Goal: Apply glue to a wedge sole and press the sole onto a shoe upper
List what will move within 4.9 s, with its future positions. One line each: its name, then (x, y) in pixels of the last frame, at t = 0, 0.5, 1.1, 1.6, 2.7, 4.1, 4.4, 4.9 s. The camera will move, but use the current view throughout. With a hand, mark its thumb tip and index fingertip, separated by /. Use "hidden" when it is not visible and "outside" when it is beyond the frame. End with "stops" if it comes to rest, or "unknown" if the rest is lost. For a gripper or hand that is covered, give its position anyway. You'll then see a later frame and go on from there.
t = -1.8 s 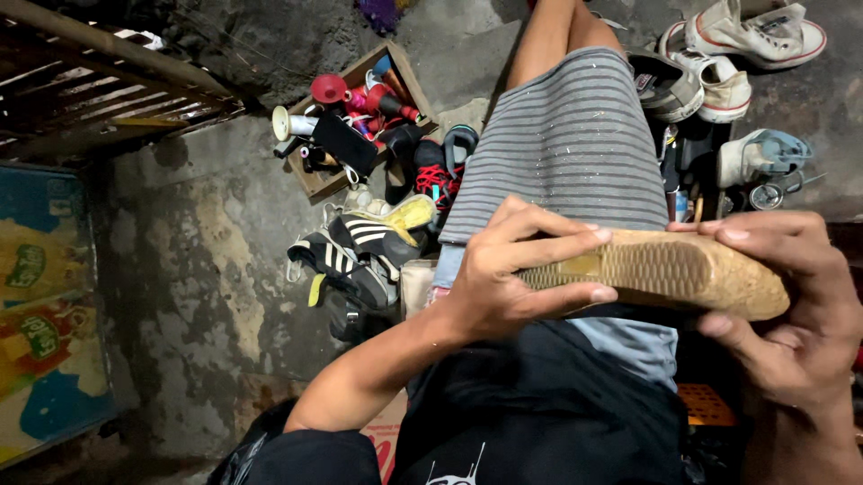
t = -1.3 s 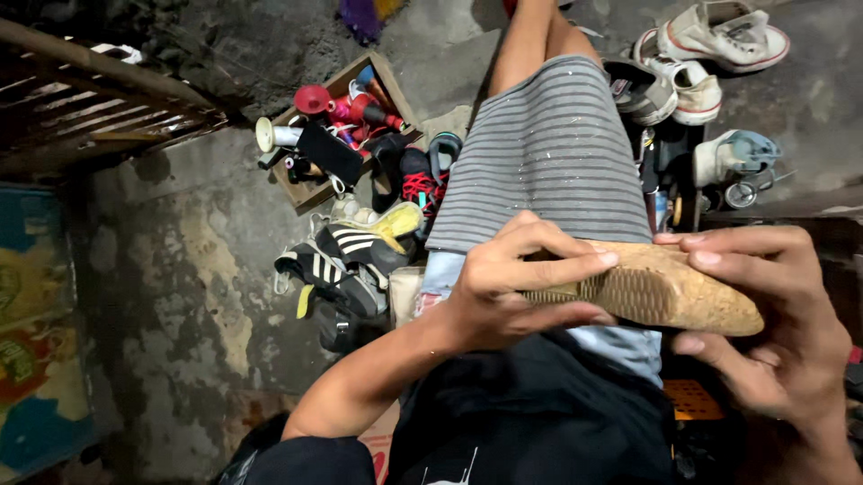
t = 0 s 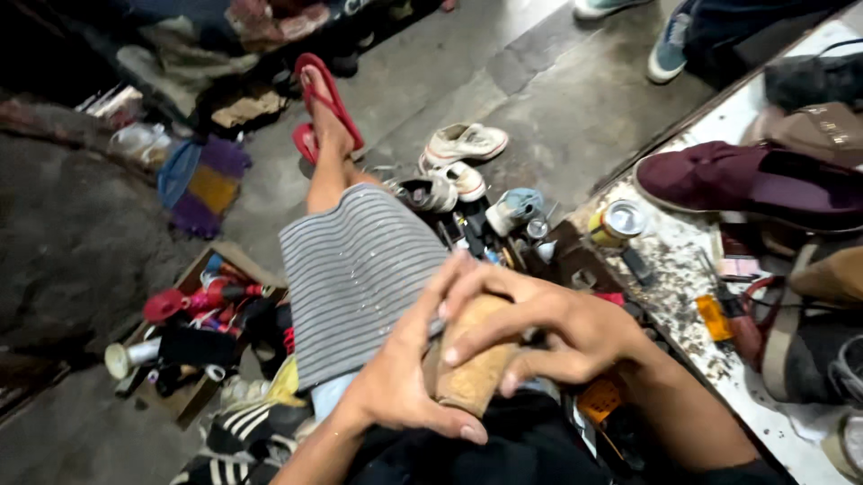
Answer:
black cork wedge shoe: (472, 357) (470, 280) (465, 287) (409, 302) (440, 193) (431, 241) (417, 236) (424, 244)
left hand: (478, 432)/(446, 253) (497, 309)/(424, 225) (483, 314)/(422, 253) (461, 316)/(368, 294) (443, 338)/(406, 292) (431, 249)/(422, 280) (433, 248)/(412, 276) (434, 252)/(441, 282)
right hand: (502, 391)/(459, 356) (529, 210)/(449, 217) (522, 203)/(421, 249) (490, 216)/(388, 183) (460, 258)/(478, 181) (424, 160)/(418, 157) (419, 145)/(406, 155) (433, 138)/(399, 179)

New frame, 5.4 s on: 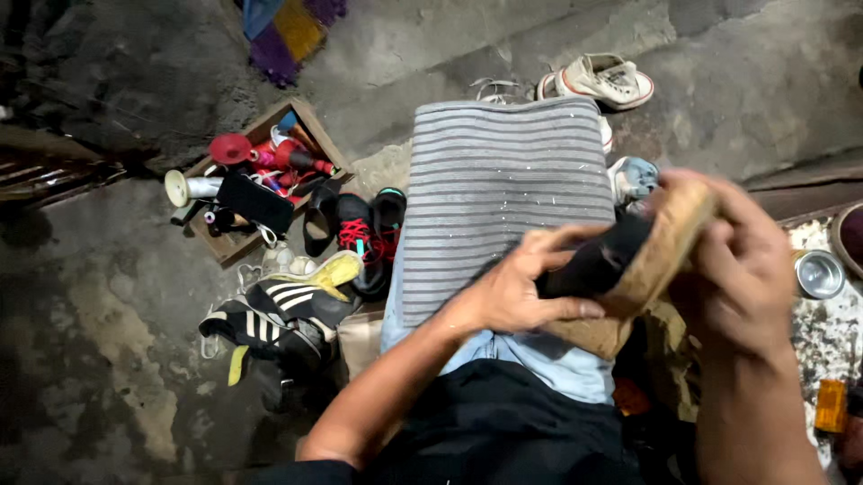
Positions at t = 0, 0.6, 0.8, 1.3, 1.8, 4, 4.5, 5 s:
black cork wedge shoe: (627, 272) (644, 296) (652, 305) (727, 225) (689, 239) (668, 249) (626, 207) (617, 219)
left hand: (594, 308)/(579, 284) (649, 331)/(654, 275) (658, 348)/(663, 293) (466, 272)/(396, 218) (501, 327)/(411, 259) (671, 200)/(640, 211) (629, 97)/(595, 127) (612, 137)/(581, 162)
right hand: (695, 225)/(645, 182) (715, 320)/(686, 272) (685, 328)/(666, 288) outside/(831, 171) outside/(842, 164) outside (640, 212)/(681, 138) (648, 229)/(665, 180)

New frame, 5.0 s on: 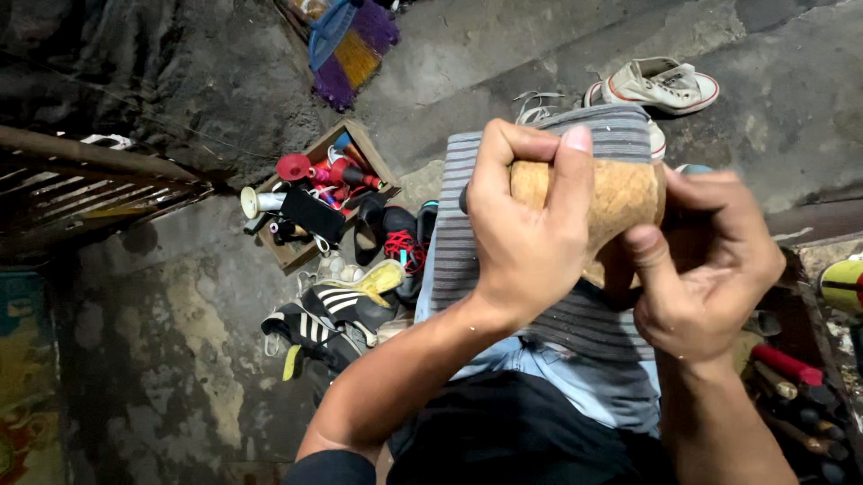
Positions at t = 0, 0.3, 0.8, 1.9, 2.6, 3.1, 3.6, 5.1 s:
black cork wedge shoe: (600, 216) (624, 245) (640, 255) (656, 287) (596, 295) (640, 310) (613, 297) (609, 286)
left hand: (574, 135)/(555, 160) (612, 196)/(582, 206) (662, 284)/(613, 176) (688, 322)/(695, 216) (621, 341)/(603, 235) (577, 371)/(618, 369) (595, 368)/(593, 301) (594, 343)/(582, 296)
right hand: (637, 227)/(663, 178) (653, 276)/(691, 192) (696, 274)/(728, 201) (730, 262)/(673, 239) (717, 263)/(647, 256) (713, 244)/(680, 217) (714, 207)/(700, 243) (698, 143)/(662, 197)

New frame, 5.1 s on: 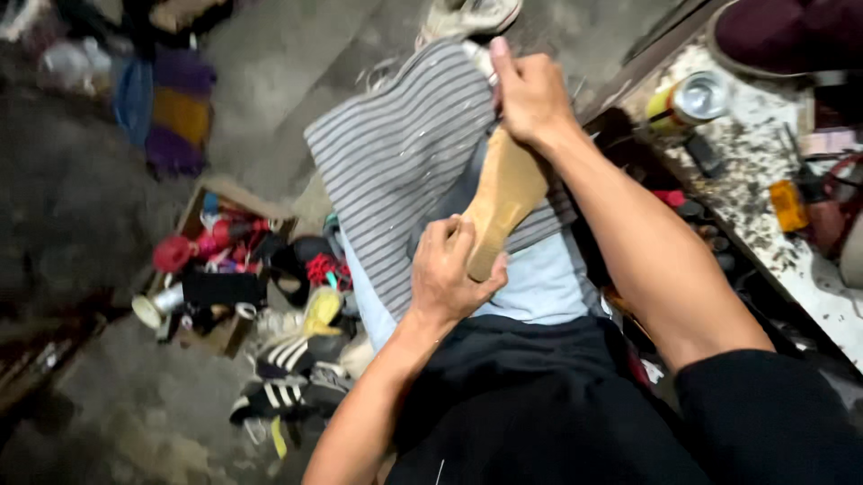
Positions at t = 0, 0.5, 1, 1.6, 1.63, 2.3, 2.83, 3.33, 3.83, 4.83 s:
black cork wedge shoe: (491, 199) (534, 207) (554, 203) (491, 198) (482, 199) (467, 181) (437, 182) (418, 173) (426, 180) (427, 186)
small white glue bottle: (591, 128) (591, 128) (591, 128) (591, 128) (591, 128) (591, 128) (591, 128) (581, 133) (576, 143) (557, 180)
left hand: (503, 255)/(472, 221) (511, 297)/(505, 247) (502, 256)/(415, 221) (495, 281)/(392, 230) (490, 286)/(387, 227) (443, 215)/(375, 172) (390, 212)/(340, 170) (353, 182)/(344, 204) (405, 211)/(374, 147) (437, 221)/(418, 171)
right hand: (493, 36)/(495, 99) (572, 201)/(628, 47) (666, 241)/(735, 80) (649, 96)/(620, 89) (633, 104)/(604, 98) (776, 182)/(774, 177) (602, 161)/(601, 149) (591, 127)/(594, 129) unknown

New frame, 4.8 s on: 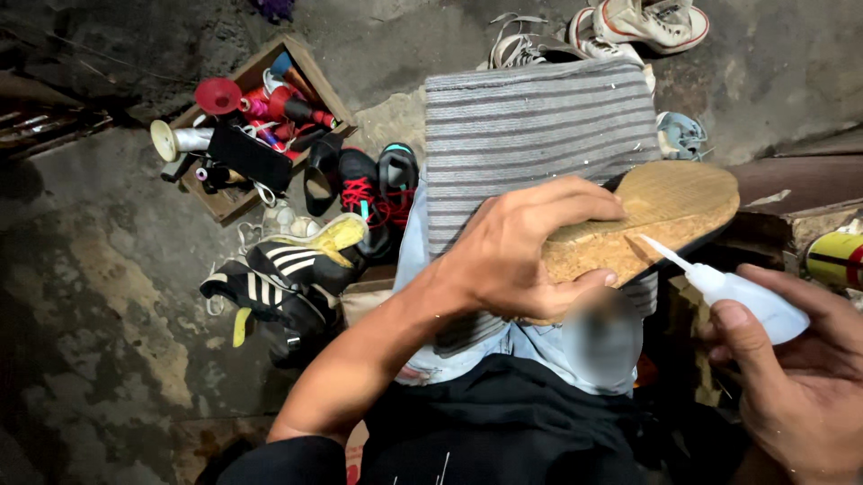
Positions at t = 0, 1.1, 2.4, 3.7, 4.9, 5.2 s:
black cork wedge shoe: (620, 236) (623, 235) (627, 240) (671, 284) (635, 288) (630, 287)
small white glue bottle: (746, 300) (750, 308) (750, 309) (768, 274) (742, 341) (739, 339)
left hand: (605, 278)/(622, 214) (607, 279)/(623, 219) (611, 280)/(629, 220) (683, 335)/(698, 233) (635, 312)/(669, 256) (627, 314)/(664, 263)
right hand: (728, 300)/(748, 268) (721, 299)/(745, 275) (719, 305)/(744, 275) (799, 286)/(772, 249) (722, 333)/(749, 311) (709, 334)/(740, 311)

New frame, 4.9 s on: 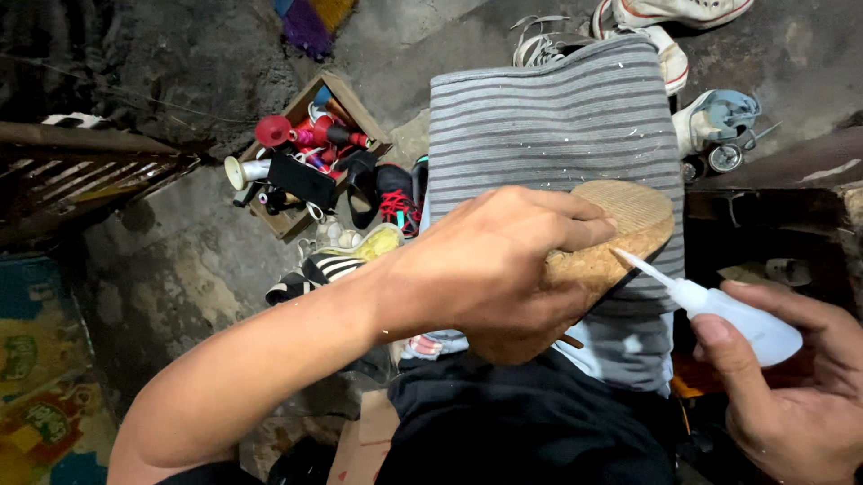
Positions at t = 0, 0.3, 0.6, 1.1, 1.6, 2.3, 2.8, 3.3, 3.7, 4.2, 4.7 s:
black cork wedge shoe: (583, 265) (576, 265) (569, 265) (565, 264) (564, 264) (559, 259) (519, 234) (514, 230) (521, 232) (524, 235) (514, 200)
small white glue bottle: (738, 322) (728, 319) (754, 322) (755, 322) (756, 317) (759, 302) (675, 227) (664, 244) (702, 275) (716, 277) (728, 259)
left hand: (579, 287)/(616, 234) (573, 290)/(609, 240) (568, 291)/(606, 240) (567, 291)/(599, 245) (548, 294)/(592, 237) (528, 285)/(571, 230) (484, 258)/(512, 210) (566, 260)/(549, 203) (564, 252)/(562, 211) (561, 251)/(572, 223) (653, 242)/(659, 217)
right hand: (714, 314)/(744, 290) (695, 315)/(727, 289) (715, 312)/(744, 285) (720, 313)/(750, 288) (727, 309)/(753, 283) (734, 293)/(759, 269) (682, 246)/(676, 218) (683, 249)/(679, 228) (709, 281)/(718, 257) (746, 293)/(733, 249) (633, 246)/(693, 262)

